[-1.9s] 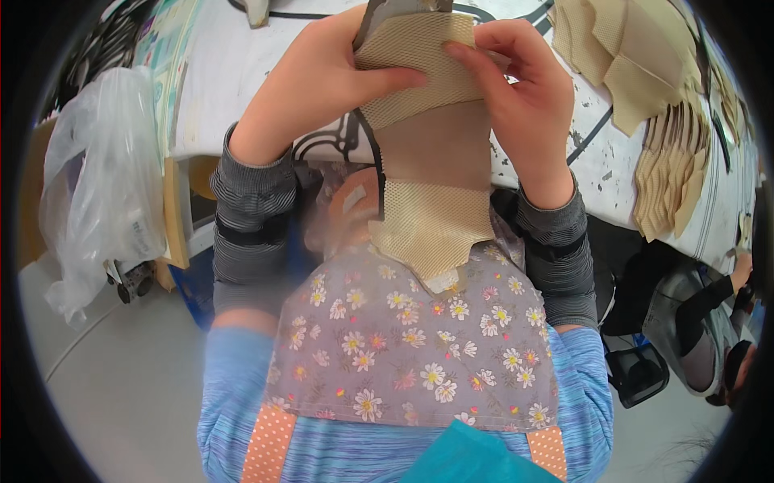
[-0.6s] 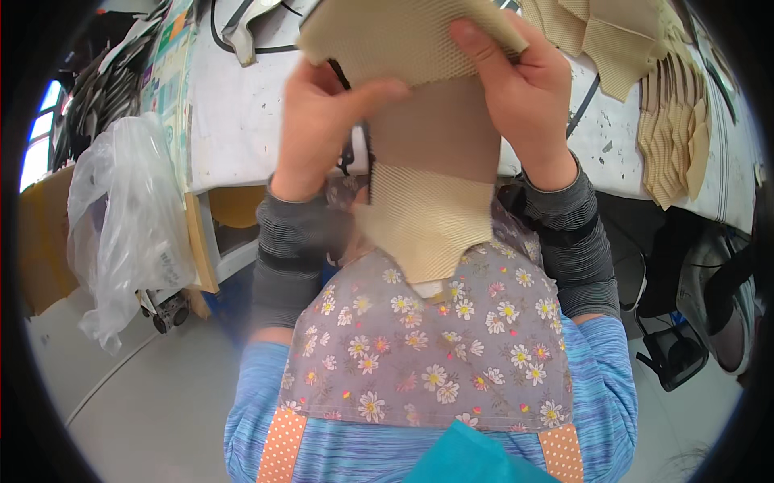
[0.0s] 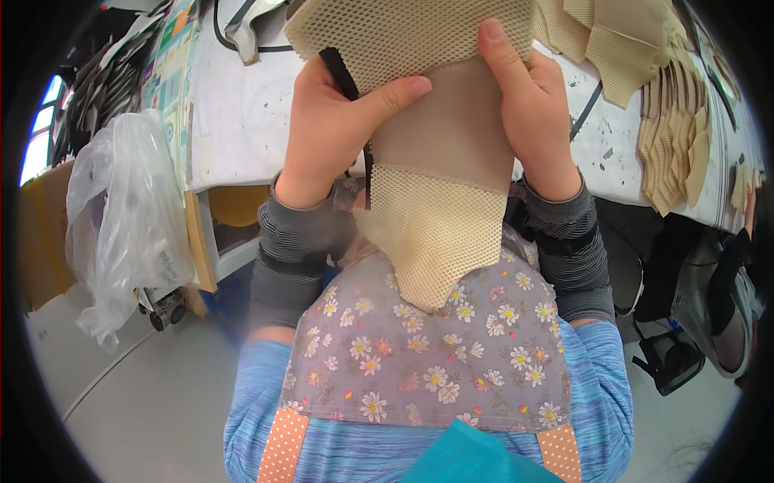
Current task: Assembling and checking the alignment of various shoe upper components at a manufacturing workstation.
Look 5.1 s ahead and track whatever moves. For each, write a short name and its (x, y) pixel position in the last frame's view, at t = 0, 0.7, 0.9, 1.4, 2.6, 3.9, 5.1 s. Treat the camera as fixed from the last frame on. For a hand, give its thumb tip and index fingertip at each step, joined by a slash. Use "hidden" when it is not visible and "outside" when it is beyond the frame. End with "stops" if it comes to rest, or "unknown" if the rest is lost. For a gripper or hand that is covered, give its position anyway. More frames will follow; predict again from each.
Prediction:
beige mesh-lined shoe upper: (438, 121) (431, 135) (444, 98) (435, 111) (426, 72) (419, 159) (437, 123)
left hand: (410, 70)/(393, 46) (411, 83)/(426, 74) (420, 83)/(432, 78) (428, 69)/(403, 40) (401, 66)/(387, 39) (402, 35)/(386, 8) outside
right hand: (464, 47)/(452, 50) (469, 81)/(441, 57) (460, 68)/(451, 39) (452, 71)/(445, 54) (470, 49)/(458, 58) (424, 53)/(413, 49) (457, 75)/(439, 67)

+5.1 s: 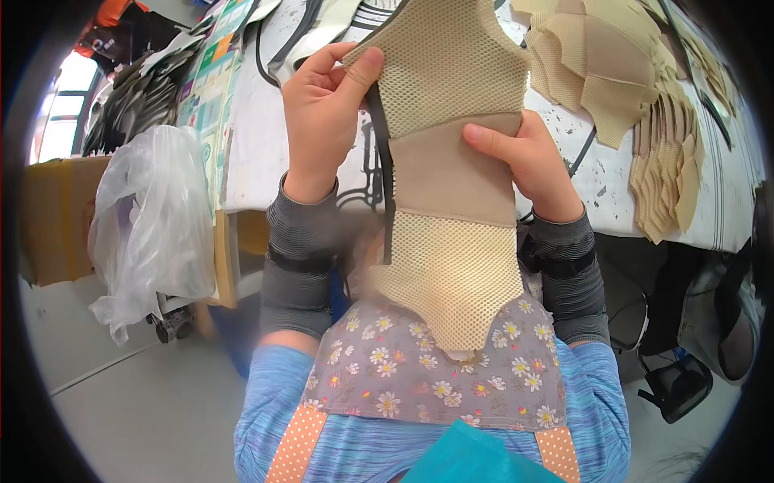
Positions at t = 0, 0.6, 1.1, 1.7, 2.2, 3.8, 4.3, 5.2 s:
beige mesh-lined shoe upper: (452, 169) (455, 100) (446, 129) (441, 181) (445, 198) (525, 136) (447, 179) (441, 170)
left hand: (369, 57)/(370, 51) (432, 101)/(439, 94) (403, 67)/(410, 54) (455, 128)/(445, 91) (473, 129)/(462, 90) (508, 180)/(512, 139) (470, 91)/(482, 99) (411, 80)/(437, 82)
right hand: (469, 130)/(455, 122) (482, 111)/(467, 99) (476, 140)/(464, 121) (475, 81)/(453, 62) (530, 123)/(527, 111) (545, 145)/(554, 116) (509, 62)/(524, 27) (434, 135)/(445, 82)

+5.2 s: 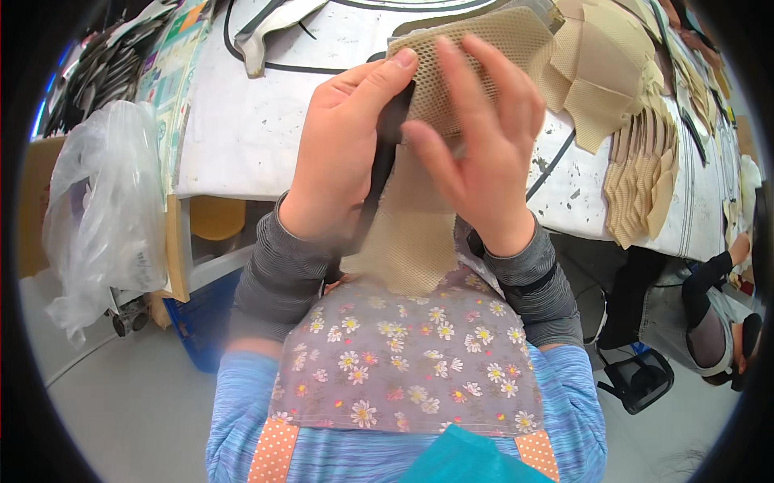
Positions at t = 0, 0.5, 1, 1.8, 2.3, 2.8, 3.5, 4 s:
beige mesh-lined shoe upper: (423, 163) (419, 149) (447, 158) (466, 150) (484, 102) (610, 140) (571, 99) (507, 89)
left hand: (402, 59)/(429, 65) (354, 46)/(394, 43) (415, 76)/(423, 58) (449, 91)/(457, 97) (428, 79)/(439, 71) (418, 112)/(422, 95) (431, 98)/(423, 81) (442, 181)/(440, 110)
right hand: (419, 123)/(441, 66) (435, 139)/(461, 83) (505, 74)/(503, 47) (538, 58)/(537, 38) (494, 114)/(479, 87) (603, 152)/(601, 93) (563, 108)/(567, 73) (525, 94)/(513, 73)

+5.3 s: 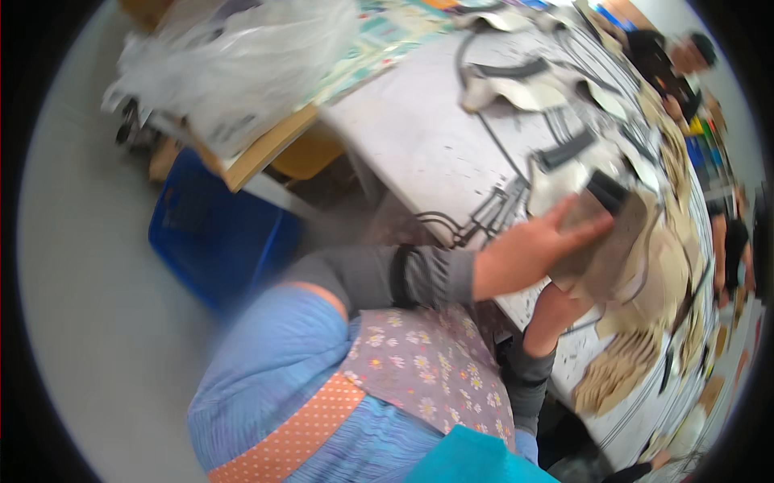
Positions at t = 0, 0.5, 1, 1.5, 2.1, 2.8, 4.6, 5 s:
beige mesh-lined shoe upper: (611, 242) (497, 169) (439, 193) (430, 189) (430, 189) (422, 196) hidden hidden
blue plastic basket: (218, 235) (218, 235) (218, 235) (245, 248) (498, 322) stops
left hand: (563, 251)/(601, 210) (484, 216)/(481, 183) (277, 254)/(260, 246) (318, 289)/(301, 292) (375, 211)/(404, 230) (376, 209)/(403, 210) (464, 154)/(471, 140) (557, 155)/(544, 144)
right hand: (577, 259)/(598, 247) (565, 232)/(591, 209) (513, 222)/(519, 211) (498, 221)/(500, 209) (492, 236)/(498, 220) (470, 232)/(456, 225) (600, 208)/(602, 213) (572, 251)/(578, 237)

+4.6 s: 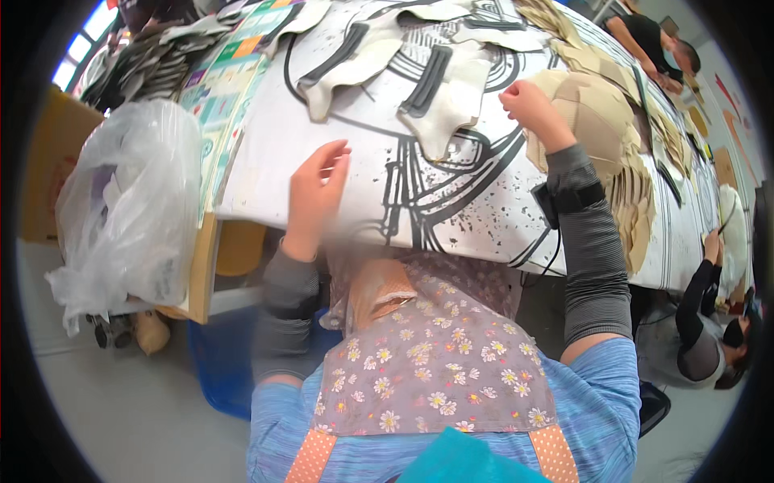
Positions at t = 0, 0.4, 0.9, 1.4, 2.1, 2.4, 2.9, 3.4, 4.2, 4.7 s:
white shoe upper with dark foam strip: (445, 94) (448, 89) (487, 124) (552, 169) (688, 91) hidden hidden hidden hidden (703, 174)
white shoe upper with dark foam strip: (351, 63) (351, 63) (351, 63) (351, 63) (351, 63) (351, 63) (351, 63) (342, 83) (585, 27) (681, 135)
left hand: (335, 165)/(333, 149) (422, 93)/(406, 93) (458, 132)/(468, 138) (525, 240)/(527, 250) (410, 233)/(417, 220) (412, 232)/(414, 208) (421, 235)/(430, 214) (421, 236)/(428, 216) (403, 233)/(410, 214) unknown
right hand: (490, 106)/(497, 108) (490, 163)/(490, 145) (516, 221)/(504, 216) (564, 191)/(553, 188) (714, 118)/(708, 113) (670, 97)/(659, 100) (417, 24)/(421, 26) (335, 70)/(330, 68) (621, 21)/(613, 20) (686, 139)/(675, 140)

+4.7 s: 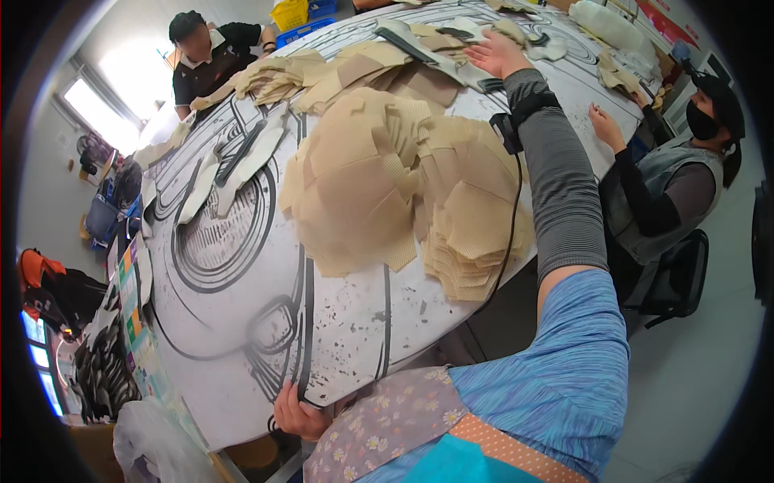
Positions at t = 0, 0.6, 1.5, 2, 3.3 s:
white shoe upper with dark foam strip: (143, 275) (143, 275) (145, 274) (145, 278) (198, 303)
right hand: (476, 30)/(471, 42) (186, 265)/(194, 258) (144, 319)/(137, 323) (150, 331)/(146, 337) (209, 372)/(196, 377)

